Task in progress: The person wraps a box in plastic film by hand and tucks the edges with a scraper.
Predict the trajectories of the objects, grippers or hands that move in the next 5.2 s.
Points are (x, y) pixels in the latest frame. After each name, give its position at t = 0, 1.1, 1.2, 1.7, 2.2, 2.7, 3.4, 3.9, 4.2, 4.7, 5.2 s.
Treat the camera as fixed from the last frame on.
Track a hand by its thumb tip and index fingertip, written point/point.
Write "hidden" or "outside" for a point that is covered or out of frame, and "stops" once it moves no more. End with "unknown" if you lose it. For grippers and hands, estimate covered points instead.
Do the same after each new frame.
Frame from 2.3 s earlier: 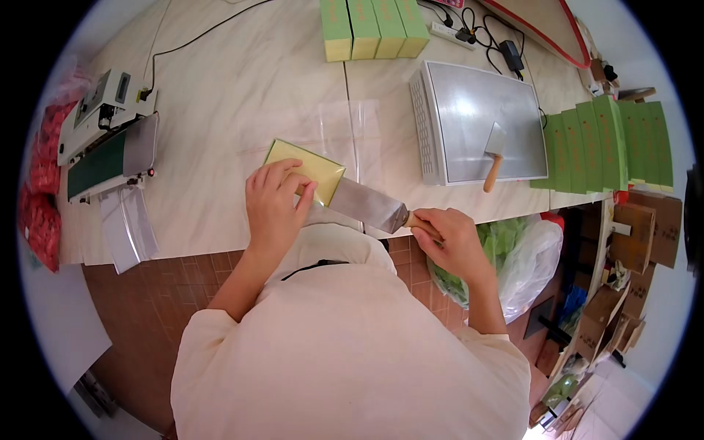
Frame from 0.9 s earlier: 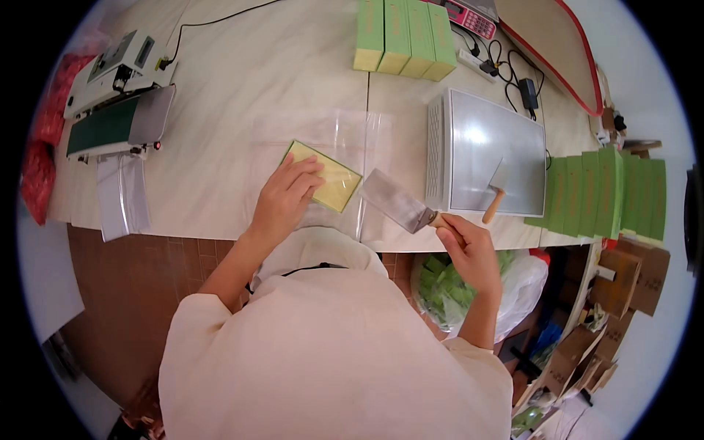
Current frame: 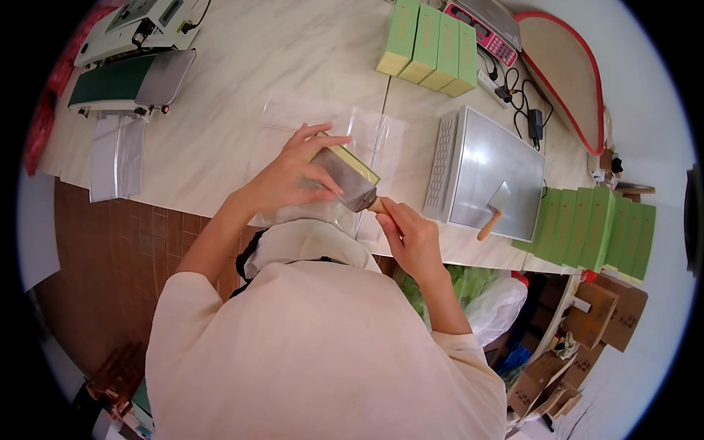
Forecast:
green box with yellow ends: (345, 170) (340, 180) (341, 178) (329, 167) (336, 167) (332, 165) (333, 166) stops
metal scraper with wooden handle: (355, 189) (395, 224) (368, 227) (366, 195) (382, 217) (375, 214) (360, 197) (344, 175) (349, 180) (348, 175) (398, 174)
left hand: (328, 197)/(338, 188) (343, 174)/(337, 169) (344, 174)/(336, 169) (293, 131)/(331, 119) (292, 119)/(321, 116) (285, 121)/(325, 123) (286, 121)/(323, 125) (285, 122)/(320, 127) (285, 122)/(317, 128) stops
right hand: (379, 216)/(381, 201) (427, 247)/(427, 236) (404, 244)/(403, 233) (395, 222)/(396, 211) (403, 247)/(406, 232) (405, 246)/(407, 237) (384, 227)/(390, 223) (360, 203)/(376, 212) (371, 210)/(382, 219) (364, 205)/(379, 214) (418, 205)/(419, 215)

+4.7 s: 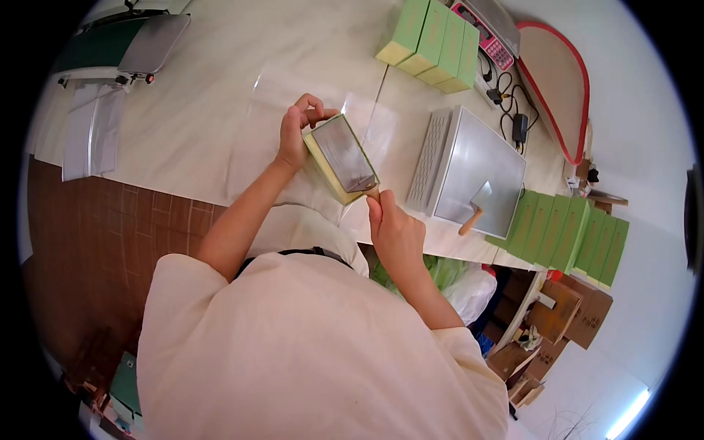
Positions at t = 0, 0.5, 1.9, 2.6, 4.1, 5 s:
green box with yellow ends: (339, 161) (339, 157) (393, 80) outside (380, 28) (380, 28)
metal scraper with wooden handle: (352, 167) (399, 169) (463, 188) stops
clear plastic film sheet: (299, 154) (299, 154) (299, 154) (299, 154) (308, 149) (305, 140)
left hand: (291, 103)/(319, 116) (289, 102)/(317, 111) (299, 134)/(302, 109) unknown
right hand: (367, 200)/(380, 209) (417, 202)/(415, 211) (407, 85)/(416, 87) outside (372, 168)/(388, 145) (326, 188)/(326, 178)

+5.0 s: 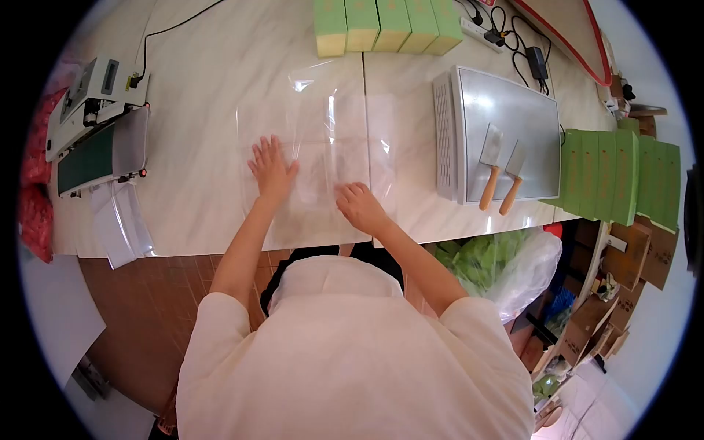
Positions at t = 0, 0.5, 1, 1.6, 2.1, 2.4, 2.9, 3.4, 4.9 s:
green box with printed logo: (625, 177) (625, 177) (625, 177) (625, 177) (625, 177) (630, 166) (336, 236) (305, 207) (312, 177)
left hand: (297, 163)/(274, 136) (313, 166)/(288, 141) (328, 157)/(319, 127) (346, 181)/(349, 154) (348, 201)/(339, 161) (356, 188)/(347, 153) (318, 212)/(344, 209) (289, 187)/(290, 173) (253, 159)/(231, 142)
right hand: (343, 207)/(339, 198) (342, 253)/(336, 243) (318, 228)/(317, 203) (559, 160)/(575, 147) (623, 168)/(632, 157) (630, 165)/(646, 156) (350, 265)/(317, 280) (294, 228)/(320, 181) (305, 190)/(316, 155)

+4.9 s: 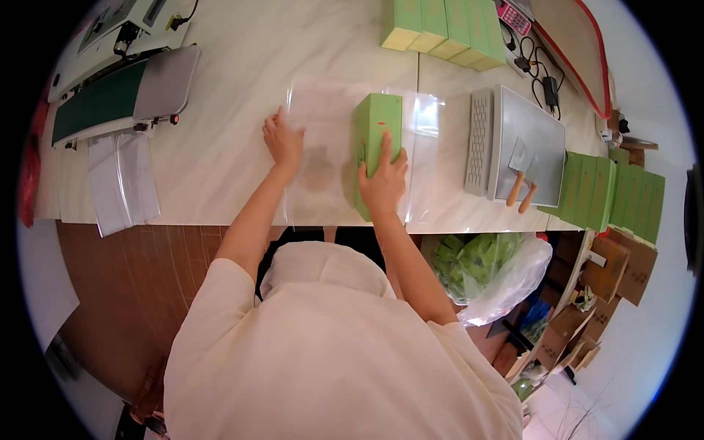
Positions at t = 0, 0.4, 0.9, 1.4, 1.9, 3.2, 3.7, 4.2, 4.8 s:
green box with printed logo: (378, 154) (380, 152) (382, 151) (386, 158) (386, 158) (386, 158) (374, 156) (379, 144) (400, 155)
clear plastic film sheet: (343, 152) (339, 150) (336, 150) (338, 152) (342, 146) (357, 151) (359, 153) (364, 146) (383, 153)
left hand: (302, 129)/(283, 107) (296, 99)/(287, 92) (303, 142)/(304, 142) (338, 153)/(329, 173) (369, 153)/(356, 173) (379, 133)/(374, 142) (380, 144)/(354, 120) (379, 137)/(351, 120) (353, 124)/(379, 133)
right hand: (366, 167)/(390, 134) (365, 167)/(392, 135) (365, 167)/(394, 137) (320, 208)/(357, 174) (334, 217)/(365, 196) (378, 214)/(380, 216) (385, 210)/(388, 222) (363, 175)/(388, 146) (420, 191)/(436, 154)

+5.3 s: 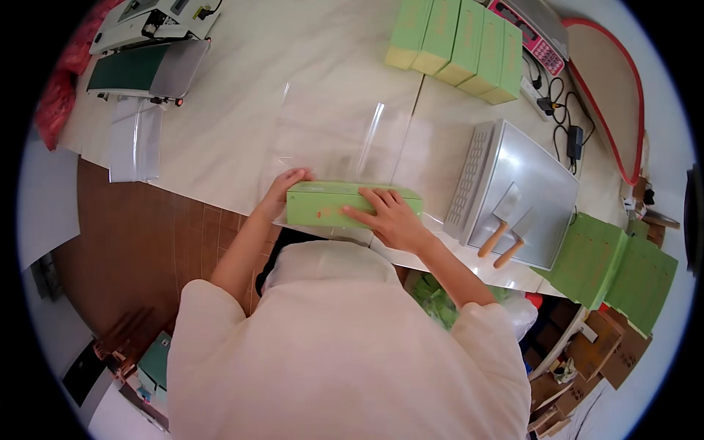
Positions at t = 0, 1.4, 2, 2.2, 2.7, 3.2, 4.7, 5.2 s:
green box with printed logo: (352, 206) (361, 189) (352, 175) (353, 176) (350, 174) (352, 174) (350, 174) (356, 175)
clear plastic film sheet: (347, 198) (362, 171) (353, 173) (354, 176) (348, 174) (348, 174) (349, 177) (355, 184)
left hand: (302, 170)/(310, 172) (355, 152)/(366, 145) (344, 176)/(362, 161) (345, 176)/(360, 163) (273, 140)/(266, 129) (280, 143)/(285, 152) (337, 195)/(351, 170) (338, 198)/(352, 170)
right hand: (373, 224)/(344, 207) (373, 201)/(349, 181) (365, 200)/(353, 186) (369, 197)/(362, 179) (368, 195)/(363, 174) (369, 194)/(364, 173) (378, 200)/(389, 171) (407, 227)/(417, 208)

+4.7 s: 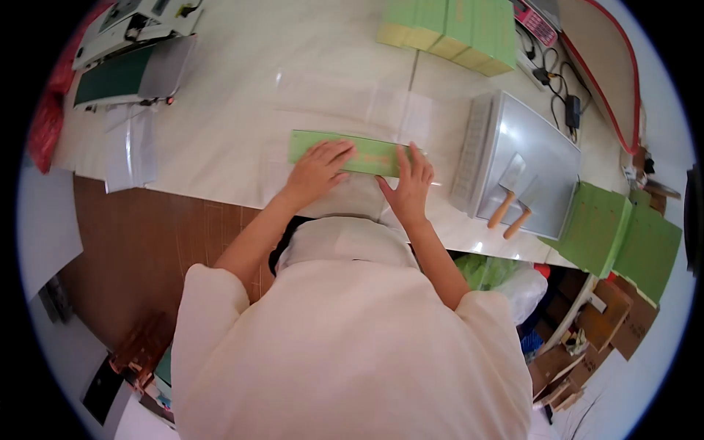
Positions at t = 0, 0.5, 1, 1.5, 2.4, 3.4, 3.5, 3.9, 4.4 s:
green box with printed logo: (352, 154) (361, 155) (360, 155) (360, 155) (360, 153) (366, 157) (367, 156) (364, 157) (359, 158)
clear plastic film sheet: (352, 156) (359, 164) (355, 169) (357, 167) (360, 155) (370, 160) (369, 159) (365, 159) (361, 160)
left hand: (342, 176)/(354, 149) (343, 179)/(355, 149) (344, 190)/(356, 152) (344, 205)/(356, 157) (341, 174)/(338, 171) (343, 168)/(341, 163) (344, 164)/(342, 160) (345, 160)/(345, 156) (284, 152)/(282, 146)
right hand: (383, 177)/(393, 147) (415, 203)/(423, 183) (382, 221)/(385, 188) (377, 198)/(382, 197) (381, 177)/(362, 147) (473, 178)/(476, 177) (457, 176)/(463, 174) (377, 167)/(382, 160) (377, 163)/(382, 160)

